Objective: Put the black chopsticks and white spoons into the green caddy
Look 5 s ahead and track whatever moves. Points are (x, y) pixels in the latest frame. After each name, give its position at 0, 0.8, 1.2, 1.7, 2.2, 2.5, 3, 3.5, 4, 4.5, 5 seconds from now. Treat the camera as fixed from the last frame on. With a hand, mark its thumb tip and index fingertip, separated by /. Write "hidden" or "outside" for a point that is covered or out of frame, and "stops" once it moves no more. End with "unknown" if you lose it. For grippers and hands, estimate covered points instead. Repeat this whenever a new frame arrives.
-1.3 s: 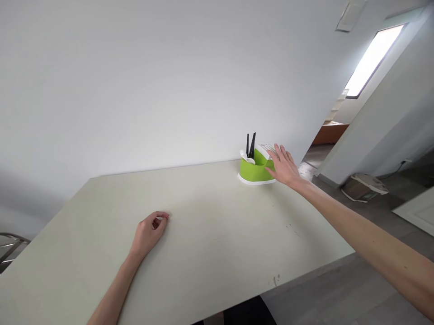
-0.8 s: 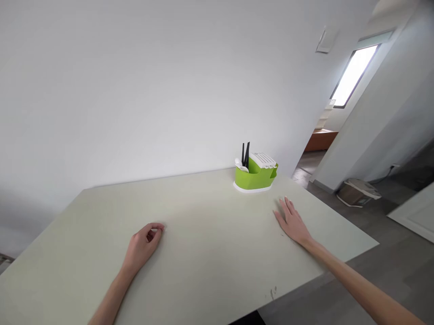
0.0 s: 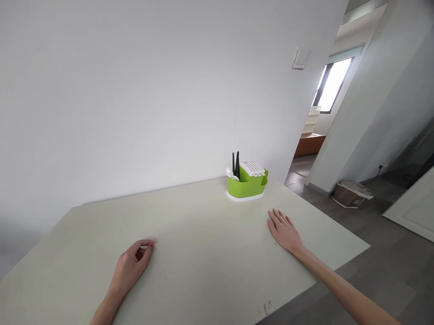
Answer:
green utensil caddy: (247, 184) (247, 184) (247, 184) (247, 184) (247, 184) (247, 184) (247, 184) (245, 184) (239, 188) (227, 190) (214, 198)
bunch of black chopsticks: (236, 166) (236, 166) (236, 166) (236, 166) (236, 166) (236, 166) (236, 166) (235, 165) (228, 170) (216, 173) (201, 179)
bunch of white spoons: (231, 174) (231, 174) (231, 174) (231, 174) (231, 174) (231, 174) (231, 174) (229, 173) (222, 177) (209, 179) (193, 187)

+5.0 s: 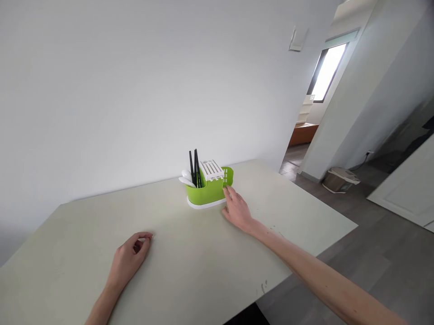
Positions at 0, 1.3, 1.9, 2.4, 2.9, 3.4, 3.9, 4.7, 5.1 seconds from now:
green utensil caddy: (209, 189) (196, 205) stops
bunch of black chopsticks: (195, 171) (177, 181) (164, 175) (79, 251) (65, 282) (51, 316) (55, 324) stops
bunch of white spoons: (186, 179) (168, 196) (168, 196) (168, 196) (168, 196) (168, 196) (168, 196) (175, 186) (177, 188)
left hand: (149, 239)/(151, 238) (183, 164)/(166, 162) (140, 149)/(148, 158) (88, 209)/(77, 210) unknown
right hand: (228, 207)/(223, 188) (232, 228)/(228, 203) (235, 229)/(232, 209) (235, 231)/(233, 214) (235, 232)/(232, 217) stops

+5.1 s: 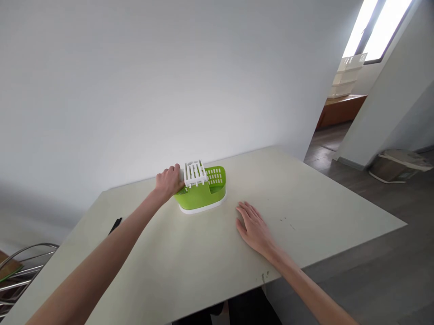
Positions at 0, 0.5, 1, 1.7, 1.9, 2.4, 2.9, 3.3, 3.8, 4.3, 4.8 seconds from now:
bunch of white spoons: (181, 178) (181, 177) (177, 191) (157, 183) (132, 183) (121, 239) (132, 242) (135, 238) (131, 240) (128, 240) (113, 243)
left hand: (183, 180)/(179, 172) (180, 177)/(179, 175) (181, 190)/(180, 194) (141, 170)/(146, 179) (116, 183)/(128, 188) (122, 221)/(112, 236) (139, 223)/(125, 233) (141, 216)/(133, 221) (134, 220)/(133, 219) (124, 222)/(125, 219) (173, 185)/(174, 178)

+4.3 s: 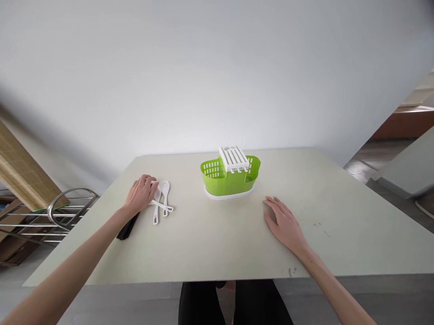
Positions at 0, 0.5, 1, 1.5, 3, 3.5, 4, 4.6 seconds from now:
green utensil caddy: (231, 176) (231, 176) (229, 176) (204, 166) (158, 162) stops
left hand: (157, 183)/(157, 181) (216, 158)/(215, 151) (245, 166)/(243, 152) (202, 153)/(204, 146) (201, 211)/(202, 199) (202, 210)/(203, 199) (201, 210)/(202, 198) (200, 206)/(200, 193)

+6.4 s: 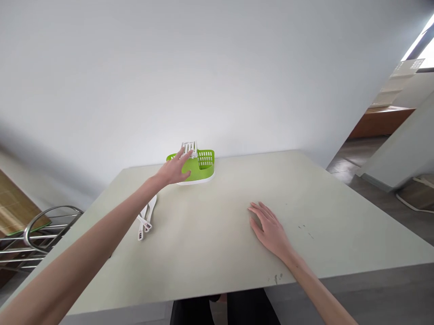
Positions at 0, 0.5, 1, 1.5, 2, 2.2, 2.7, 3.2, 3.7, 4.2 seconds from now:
green utensil caddy: (192, 167) (213, 168) (225, 168) (225, 168) (225, 168) (225, 168) (225, 168) (225, 168) (225, 168) (223, 172)
bunch of black chopsticks: (118, 230) (118, 230) (118, 230) (118, 230) (118, 230) (118, 230) (118, 230) (125, 223) (172, 216) (191, 229)
bunch of white spoons: (146, 218) (146, 218) (146, 218) (147, 210) (205, 202) (232, 201) (255, 212) stops
left hand: (189, 172)/(193, 152) (212, 174)/(216, 153) (186, 185)/(182, 169) (167, 223)/(168, 211) (216, 223)/(219, 210) (243, 222)/(247, 210) (255, 243)/(258, 219) (137, 223)/(132, 208) (183, 225)/(180, 211) (199, 227)/(196, 211)
right hand: (252, 219)/(247, 209) (254, 219)/(248, 209) (254, 220)/(249, 210) (254, 221)/(249, 212) (254, 218)/(250, 208) (259, 214)/(256, 203) (265, 211)/(263, 201) (263, 214)/(265, 201) (246, 177)/(245, 160) (238, 185)/(234, 177)

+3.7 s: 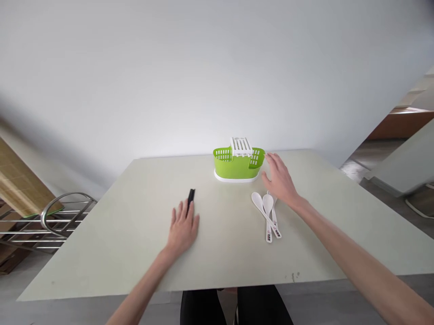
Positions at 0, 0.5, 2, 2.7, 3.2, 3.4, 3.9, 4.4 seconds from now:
bunch of black chopsticks: (188, 208) (207, 221) (213, 221) (229, 228) stops
pair of black chopsticks: hidden hidden hidden (209, 220) (204, 218) (204, 206) (210, 196) (214, 203)
left hand: (197, 217)/(193, 203) (214, 220)/(210, 204) (213, 225)/(211, 203) (210, 223)/(208, 205) (206, 213)/(205, 211) (201, 211)/(202, 215) (214, 194)/(210, 198) (220, 206)/(217, 211)
right hand: (264, 173)/(264, 156) (253, 181)/(249, 172) (296, 206)/(298, 196) (298, 206)/(297, 196) (299, 207)/(299, 197) (299, 207)/(299, 197) (270, 220)/(260, 215) (239, 232)/(225, 241)

